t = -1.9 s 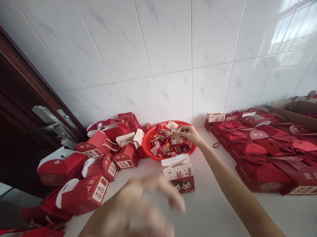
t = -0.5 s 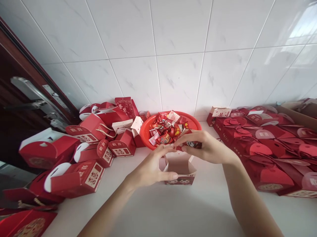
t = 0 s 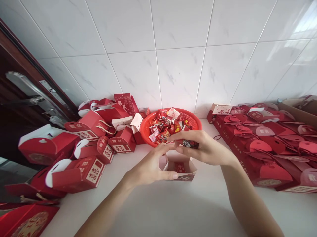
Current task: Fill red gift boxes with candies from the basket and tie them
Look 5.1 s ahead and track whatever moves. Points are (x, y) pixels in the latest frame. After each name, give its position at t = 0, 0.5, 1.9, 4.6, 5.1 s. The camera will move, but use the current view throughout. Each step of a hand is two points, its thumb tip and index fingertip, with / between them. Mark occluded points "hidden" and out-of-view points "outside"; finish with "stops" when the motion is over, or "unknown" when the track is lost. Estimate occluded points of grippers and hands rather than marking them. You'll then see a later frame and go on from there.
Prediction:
gift box with cartoon couple print: (179, 168) (179, 169) (179, 158) (182, 151) (188, 153)
handful of candies with yellow-silver packet: (188, 144) (180, 166) hidden hidden hidden
left hand: (178, 175)/(179, 146) (178, 175)/(180, 146) (168, 137)/(166, 129) (171, 134)/(172, 138) (174, 136)/(178, 132)
right hand: (177, 150)/(167, 145) (175, 153)/(163, 153) (188, 133)/(180, 129) (189, 130)/(185, 131) (193, 130)/(189, 132)

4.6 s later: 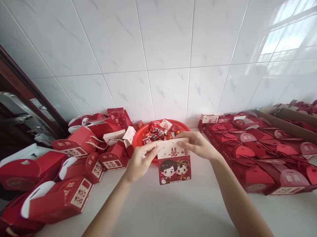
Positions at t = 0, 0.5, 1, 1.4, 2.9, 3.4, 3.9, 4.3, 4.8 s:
gift box with cartoon couple print: (174, 163) (179, 164) (186, 168) (210, 149) hidden hidden (276, 125) stops
red gift box with rope handle: (31, 169) (31, 169) (31, 169) (31, 169) (31, 169) (31, 169) (80, 187) (129, 206) (174, 188)
left hand: (163, 147)/(164, 150) (165, 148)/(170, 144) (164, 165)/(163, 153) outside (168, 212)/(180, 211) (16, 154)/(10, 154) unknown
right hand: (179, 142)/(176, 143) (182, 141)/(180, 143) (189, 154)/(197, 161) (231, 137)/(230, 145) unknown

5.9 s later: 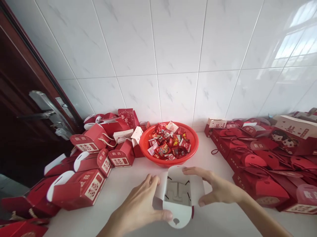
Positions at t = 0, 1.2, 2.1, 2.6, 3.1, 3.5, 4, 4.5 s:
red gift box with rope handle: (179, 196) (173, 193) stops
left hand: (170, 217)/(161, 190) (169, 164)/(171, 160) (172, 160)/(181, 156) (174, 152)/(174, 152) (176, 136)/(176, 137) (179, 136)/(177, 134) (171, 144)/(171, 143) (165, 159)/(173, 153)
right hand: (199, 210)/(183, 173) (179, 138)/(178, 139) (181, 138)/(179, 137) (182, 139)/(180, 138) (177, 142)/(175, 136) (177, 140)/(179, 139) (180, 140)/(184, 137) (180, 137)/(180, 136)

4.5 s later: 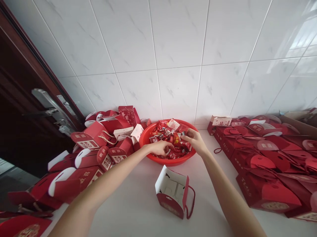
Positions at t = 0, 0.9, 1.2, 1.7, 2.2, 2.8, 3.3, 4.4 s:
handful of red wrapped candies: (182, 135) (183, 136) (183, 136) (191, 131) (192, 130) (184, 130) stops
left hand: (165, 157)/(173, 151) (162, 149)/(170, 147) (173, 157)/(181, 154) (172, 148)/(178, 146) (183, 140)/(188, 136) (179, 134)/(180, 128) (180, 131)/(177, 132) (177, 134)/(178, 120)
right hand: (180, 135)/(180, 134) (179, 136)/(180, 135) (179, 136)/(180, 135) (190, 127)/(191, 129) (193, 125)/(192, 128) (183, 133)/(181, 133) (183, 134)/(181, 132) (184, 129)/(183, 129)

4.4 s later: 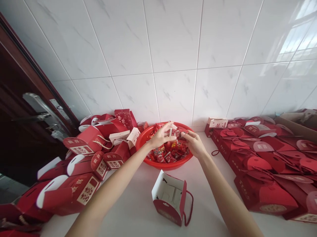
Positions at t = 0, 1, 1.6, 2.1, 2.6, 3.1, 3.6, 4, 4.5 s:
handful of red wrapped candies: (179, 134) (188, 132) (188, 131) (187, 131) (187, 132) (185, 131) (177, 133) (177, 136) (169, 177)
left hand: (174, 137)/(174, 122) (173, 142)/(177, 138) (178, 153)/(175, 148) (166, 150)/(173, 147) (171, 154)/(179, 156) (173, 135)/(177, 135) (170, 131)/(174, 127) (167, 137)/(167, 131) (152, 150)/(155, 145)
right hand: (181, 132)/(180, 132) (192, 127)/(192, 129) (192, 127)/(193, 129) (191, 127)/(192, 129) (191, 127)/(191, 129) (190, 127)/(189, 129) (181, 131)/(179, 129) (178, 137)/(175, 134) (169, 188)/(164, 187)

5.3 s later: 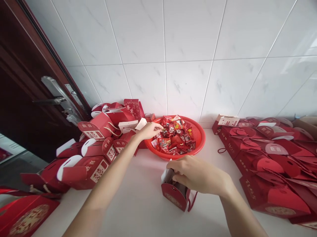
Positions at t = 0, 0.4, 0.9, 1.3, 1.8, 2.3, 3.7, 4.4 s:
small red wrapped candy: hidden hidden hidden hidden hidden hidden (186, 146) (174, 181)
left hand: (162, 132)/(164, 131) (171, 131)/(171, 125) (174, 138)/(169, 139) (183, 148)/(183, 146) (168, 137)/(170, 137) (167, 139)/(171, 137) (185, 148)/(183, 145) (169, 192)/(176, 174)

